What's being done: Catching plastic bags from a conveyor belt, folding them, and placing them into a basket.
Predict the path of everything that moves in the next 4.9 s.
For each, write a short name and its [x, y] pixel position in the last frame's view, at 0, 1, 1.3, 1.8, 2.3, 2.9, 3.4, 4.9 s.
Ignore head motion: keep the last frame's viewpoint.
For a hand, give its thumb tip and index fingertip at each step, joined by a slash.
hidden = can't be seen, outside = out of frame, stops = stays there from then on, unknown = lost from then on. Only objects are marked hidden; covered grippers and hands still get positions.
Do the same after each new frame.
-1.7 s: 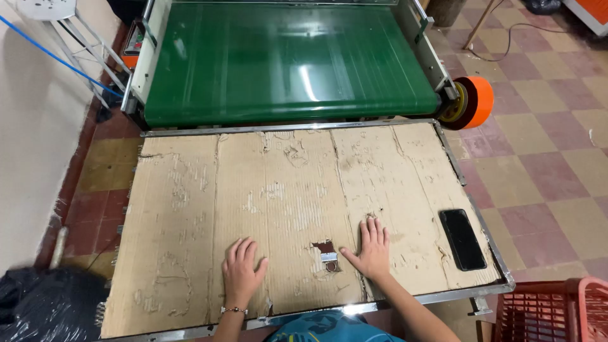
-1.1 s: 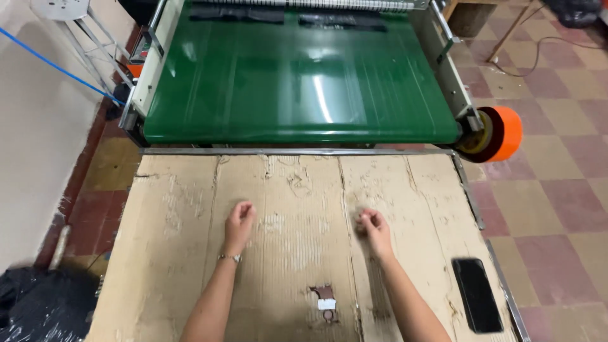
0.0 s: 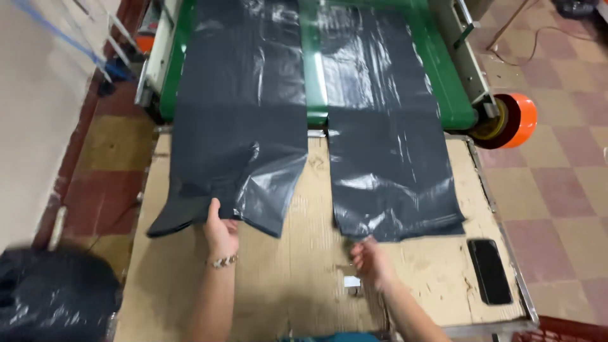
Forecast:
dark gray plastic bag: [239, 119] [231, 229] [236, 219] [234, 233] [241, 222] [242, 270] [237, 288] [256, 272]
dark gray plastic bag: [385, 123] [389, 167] stops
left hand: [214, 202]/[226, 224] [178, 202]/[161, 195] [191, 282]/[177, 291] [194, 298]/[177, 294] [268, 242]/[258, 227] [162, 231]/[190, 232] [259, 258]/[253, 236] [212, 266]/[204, 272]
right hand: [363, 237]/[360, 244] [316, 198]/[317, 197] [315, 239]/[321, 231] [326, 256]/[337, 243] [281, 165]/[286, 136] [311, 281]/[308, 279] [246, 274]/[245, 244] [312, 298]/[307, 297]

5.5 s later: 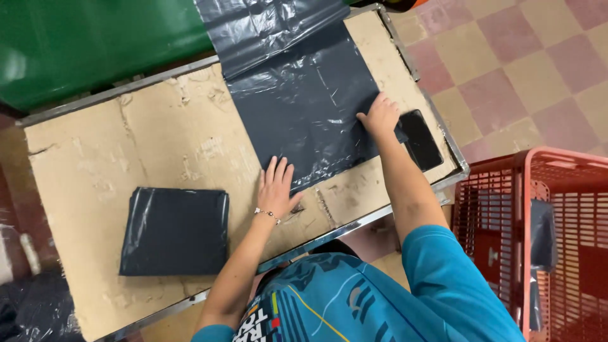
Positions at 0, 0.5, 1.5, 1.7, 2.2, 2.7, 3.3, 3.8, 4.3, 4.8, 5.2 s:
dark gray plastic bag: [296, 85] [295, 80] [306, 159] [284, 126] [292, 121] [293, 120] [301, 143] [305, 155] [313, 154] [347, 155] [359, 153]
left hand: [301, 195]/[292, 167] [321, 192]/[295, 163] [157, 164]/[164, 153] [165, 114]/[177, 122] [233, 135]/[225, 139] [300, 141]/[285, 123] [209, 129]/[243, 125] [238, 151]/[218, 143] [306, 217]/[296, 218] [312, 148]/[301, 157] [328, 143]/[315, 132]
right hand: [358, 115]/[383, 96] [355, 92]/[363, 77] [442, 109]/[442, 114] [346, 59]/[345, 56] [332, 65]/[341, 64] [326, 71]/[343, 54] [358, 95]/[358, 95] [387, 160]/[371, 149] [314, 214]/[303, 185] [377, 173]/[367, 175] [377, 172]/[372, 173]

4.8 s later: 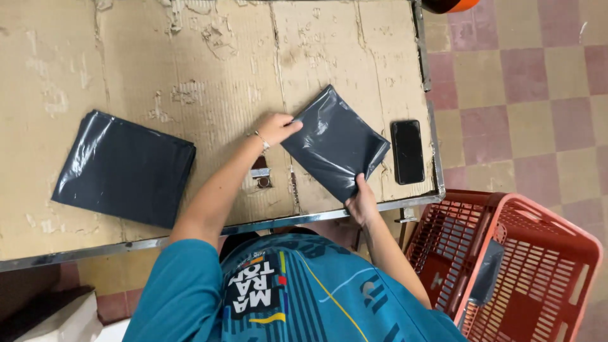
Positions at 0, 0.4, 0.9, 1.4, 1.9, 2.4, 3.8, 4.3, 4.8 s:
dark gray plastic bag: [125, 169] [125, 169] [125, 169] [140, 174] [140, 192] [375, 232] [481, 270] hidden hidden
dark gray plastic bag: [335, 143] [346, 146] [165, 164] [147, 167] [148, 187] [376, 224] [479, 267] hidden hidden
left hand: [302, 125]/[287, 131] [320, 125]/[310, 110] [110, 170]/[78, 161] [104, 157]/[74, 149] [127, 170]/[116, 150] [312, 266]/[303, 261] [382, 228]/[380, 213] [318, 223]/[312, 208] [233, 232]/[232, 219]
right hand: [359, 171]/[349, 170] [359, 170]/[354, 169] [216, 176]/[214, 164] [185, 178]/[187, 166] [182, 186]/[198, 137] [411, 268]/[410, 260] [450, 249]/[462, 241] [549, 239]/[544, 235] [333, 171]/[334, 165]

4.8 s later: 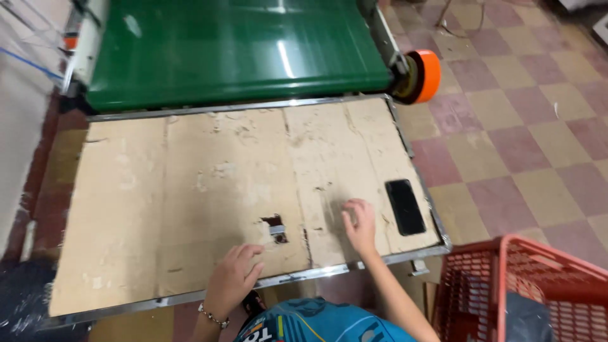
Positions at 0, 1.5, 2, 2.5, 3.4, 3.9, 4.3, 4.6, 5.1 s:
dark gray plastic bag: hidden hidden outside outside [100, 173] [160, 168] [169, 163] [165, 167] [162, 160]
left hand: [261, 265]/[261, 254] [198, 206]/[198, 208] [186, 131]/[185, 133] [157, 105]/[169, 110] [63, 317]/[44, 296] [87, 154]/[66, 142] [126, 245]/[121, 254] [119, 265]/[118, 270] [118, 266]/[115, 267]
right hand: [344, 212]/[344, 207] [317, 191]/[324, 184] [299, 130]/[297, 130] [298, 91]/[291, 97] [211, 210]/[206, 211] [251, 162]/[252, 162] [248, 191]/[259, 187] [253, 209]/[261, 207] [248, 193]/[252, 185]

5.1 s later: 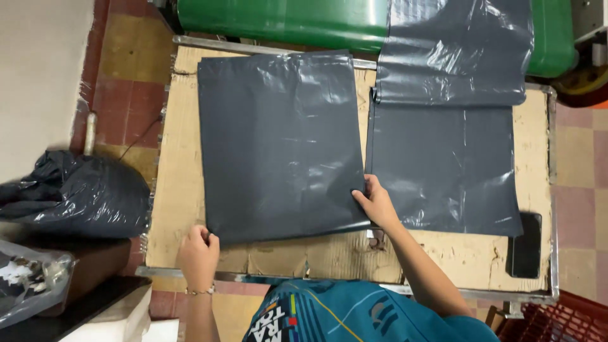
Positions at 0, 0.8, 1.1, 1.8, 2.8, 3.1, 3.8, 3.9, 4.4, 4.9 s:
dark gray plastic bag: [282, 146] [286, 157] [287, 192] [279, 204] [309, 202] [279, 203] [260, 195] stops
dark gray plastic bag: [448, 114] [448, 114] [448, 114] [448, 114] [448, 114] [448, 114] [444, 129] [444, 130] [446, 194] [448, 202]
left hand: [209, 238]/[206, 239] [219, 130]/[255, 131] [205, 146]/[222, 147] [286, 190]/[263, 162] [260, 192]/[258, 193] [234, 187]/[225, 191] [380, 195]/[395, 188] [382, 196]/[397, 193] [453, 309]/[464, 324] [425, 209]/[420, 198]
right hand: [355, 192]/[359, 181] [333, 109]/[335, 102] [347, 205]/[345, 204] [277, 192]/[287, 159] [335, 228]/[325, 225] [353, 243]/[360, 231] [401, 212]/[408, 214] [389, 228]/[395, 230] [529, 310]/[532, 315] outside

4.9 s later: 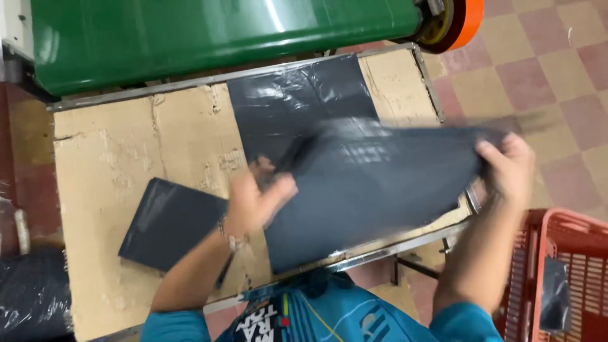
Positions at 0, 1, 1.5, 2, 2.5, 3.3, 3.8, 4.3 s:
dark gray plastic bag: [173, 228] [173, 228] [173, 228] [173, 228] [173, 228] [173, 228] [173, 228] [186, 230]
dark gray plastic bag: [347, 171] [309, 141] [323, 169] [324, 180] [333, 182] [373, 182] [281, 213] [172, 236]
left hand: [290, 185]/[281, 176] [293, 128]/[285, 120] [221, 163]/[243, 151] [261, 177]/[237, 162] [319, 236]/[313, 236] [343, 166]/[329, 156] [232, 237]/[220, 226] [143, 222]/[127, 225]
right hand: [475, 145]/[481, 138] [339, 84]/[353, 77] [385, 160]/[385, 154] [397, 201]/[387, 184] [316, 240]/[312, 222] [386, 213]/[380, 214] [300, 205]/[301, 197] [217, 241]/[220, 232]

